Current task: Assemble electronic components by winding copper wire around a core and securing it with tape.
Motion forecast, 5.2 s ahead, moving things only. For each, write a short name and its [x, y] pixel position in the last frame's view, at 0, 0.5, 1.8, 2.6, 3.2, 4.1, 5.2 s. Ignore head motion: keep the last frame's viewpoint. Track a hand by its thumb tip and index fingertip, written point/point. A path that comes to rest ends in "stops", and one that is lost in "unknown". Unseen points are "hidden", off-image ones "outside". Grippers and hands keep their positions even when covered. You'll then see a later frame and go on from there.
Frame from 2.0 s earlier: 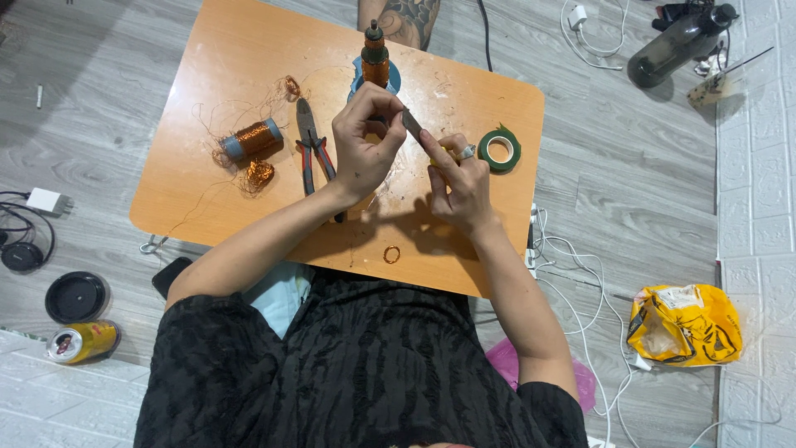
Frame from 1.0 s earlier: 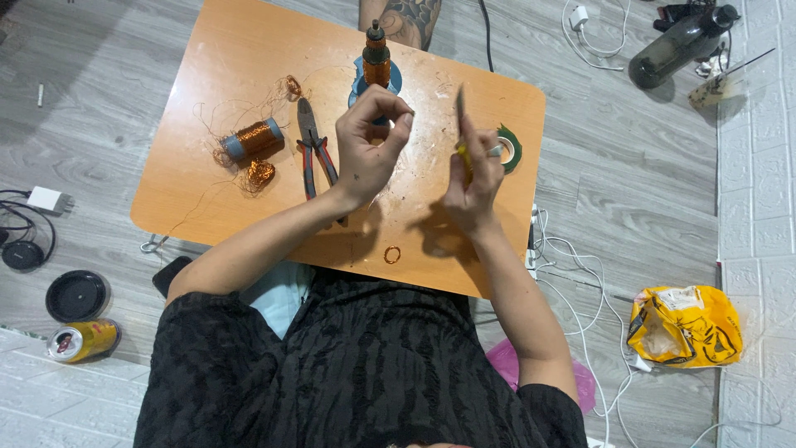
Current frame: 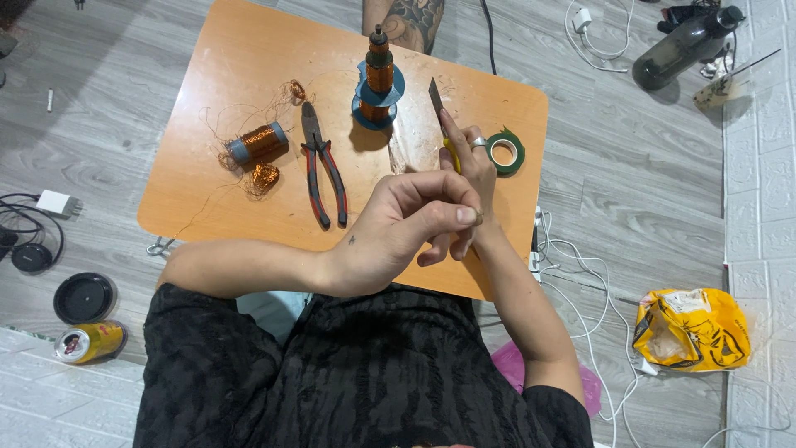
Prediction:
yellow utility knife: [450, 147] [450, 147] [448, 145] [450, 147] [449, 147] [482, 166] [475, 196]
left hand: [472, 213]/[481, 219] [466, 211]/[479, 220] [462, 213]/[477, 221] [463, 210]/[478, 217] [467, 201]/[481, 200] [457, 163]/[475, 148] [450, 181]/[479, 149]
right hand: [444, 149]/[442, 114] [445, 147]/[442, 112] [445, 146]/[441, 115] [443, 147]/[446, 113] [443, 148]/[443, 114] [472, 155]/[487, 132] [468, 199]/[483, 178]

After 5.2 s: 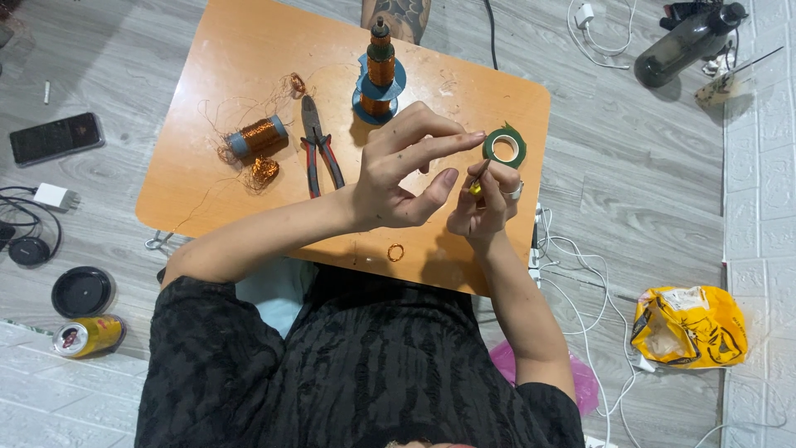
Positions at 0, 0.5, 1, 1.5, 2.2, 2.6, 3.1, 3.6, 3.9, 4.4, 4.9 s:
yellow utility knife: [476, 188] [474, 186] [472, 187] [471, 187] [469, 189] [468, 189] [468, 191] [467, 191] [479, 184] [484, 143] [480, 151]
left hand: [453, 171]/[483, 138] [453, 176]/[483, 145] [452, 177]/[482, 147] [452, 175]/[482, 147] [448, 169]/[477, 149] [448, 169]/[473, 152] [446, 171]/[468, 156] [440, 170]/[465, 155] [432, 157]/[451, 139] [428, 135]/[408, 138] [408, 165]/[409, 164]
right hand: [469, 191]/[485, 170] [468, 192]/[482, 169] [467, 192]/[480, 169] [465, 192]/[478, 169] [465, 195]/[475, 171] [465, 195]/[475, 171] [464, 197]/[474, 171] [463, 197]/[473, 172] [471, 187]/[486, 165] [480, 139]/[480, 118] [485, 159]/[475, 141]

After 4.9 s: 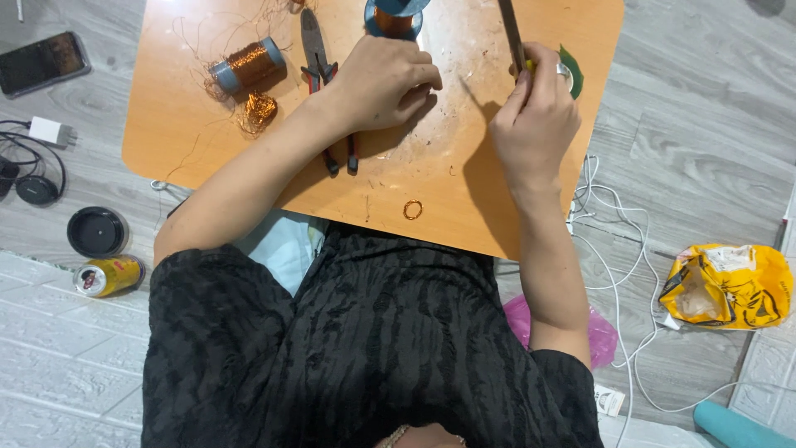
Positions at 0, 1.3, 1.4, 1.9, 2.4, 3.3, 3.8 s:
yellow utility knife: [524, 72] [521, 98] [522, 100] [511, 107] [505, 108] [493, 110] [496, 110]
left hand: [430, 89]/[431, 88] [445, 84]/[446, 74] [445, 83]/[445, 72] [440, 77]/[440, 72] [441, 78]/[439, 73] [436, 73]/[441, 59] [430, 68]/[441, 53]
right hand: [529, 84]/[519, 57] [514, 93]/[527, 62] [516, 99]/[528, 65] [508, 106]/[507, 64] [500, 107]/[497, 65] [491, 111]/[475, 75] [495, 110]/[477, 74]

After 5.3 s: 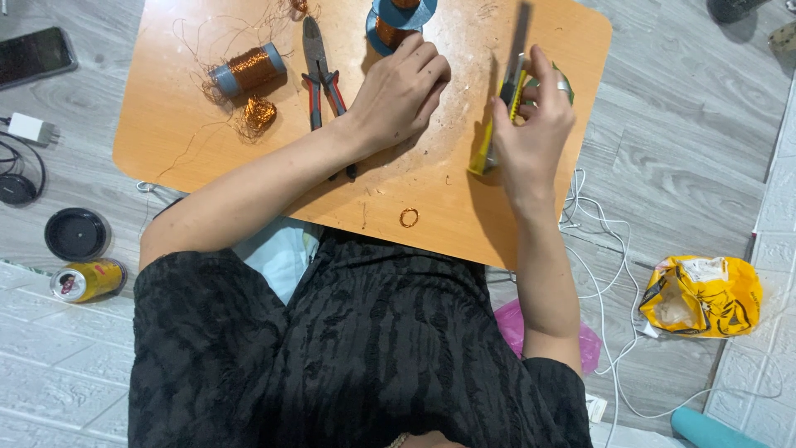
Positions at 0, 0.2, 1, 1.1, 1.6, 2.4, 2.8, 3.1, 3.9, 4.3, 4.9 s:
yellow utility knife: [505, 106] [516, 103] [507, 102] [510, 98] [526, 94] [525, 94] [522, 69] [523, 64] [511, 62] [484, 77] [488, 91]
left hand: [443, 81]/[438, 79] [442, 87]/[439, 83] [444, 86]/[437, 84] [444, 83]/[437, 81] [446, 82]/[439, 83] [444, 82]/[438, 84] [444, 82]/[438, 83] [444, 82]/[438, 84] [444, 82]/[446, 84] [438, 86]/[440, 86] [438, 152]/[432, 146]
right hand: [500, 97]/[532, 48] [516, 73]/[564, 35] [523, 66]/[498, 77] [527, 67]/[502, 74] [548, 62]/[513, 75] [527, 101]/[512, 50] [536, 60]/[550, 19] [529, 78]/[549, 27] [507, 101]/[514, 32] [484, 119]/[487, 60] [494, 98]/[494, 65]

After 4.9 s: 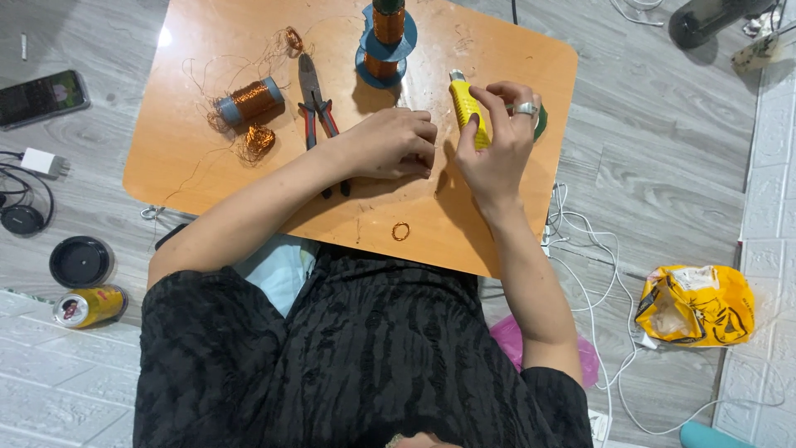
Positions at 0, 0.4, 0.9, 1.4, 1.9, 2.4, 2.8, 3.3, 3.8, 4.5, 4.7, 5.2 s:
left hand: [427, 172]/[421, 167] [442, 159]/[433, 152] [444, 115]/[449, 101] [440, 116]/[451, 95] [431, 119]/[459, 98] [434, 125]/[460, 101] [438, 123]/[458, 102] [444, 124]/[465, 105] [448, 119]/[466, 106] [438, 110]/[453, 110] [433, 114]/[449, 113] [411, 88]/[420, 82]
right hand: [475, 121]/[473, 91] [478, 119]/[470, 96] [447, 120]/[458, 92] [446, 123]/[447, 94] [452, 123]/[458, 81] [523, 102]/[568, 48] [697, 204]/[790, 163] [689, 205]/[711, 180] [664, 171]/[670, 153] [520, 55]/[544, 37] [482, 67]/[494, 46] [448, 87]/[442, 79]

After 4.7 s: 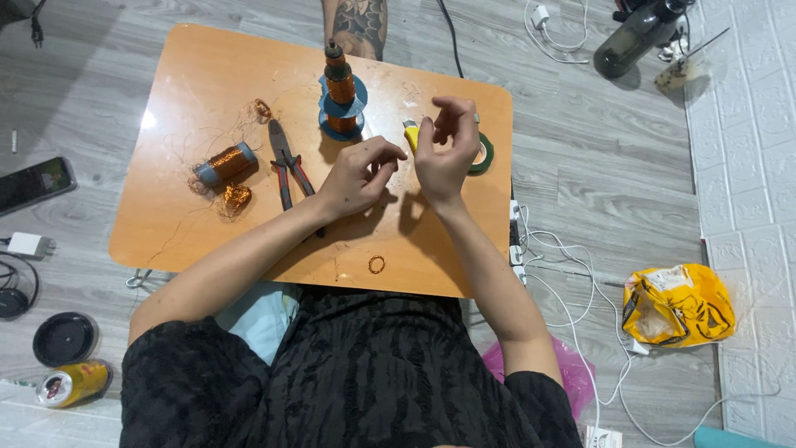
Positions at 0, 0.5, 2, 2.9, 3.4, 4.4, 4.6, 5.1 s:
left hand: [392, 161]/[406, 158] [370, 142]/[376, 136] [363, 124]/[356, 87] [362, 125]/[366, 87] [361, 126]/[368, 91] [360, 132]/[369, 95] stops
right hand: [426, 118]/[432, 101] [403, 137]/[396, 132] [382, 154]/[377, 161] [380, 158]/[377, 163] [377, 159]/[377, 165] [384, 155]/[384, 166] [388, 150]/[382, 155] [394, 147]/[390, 147]

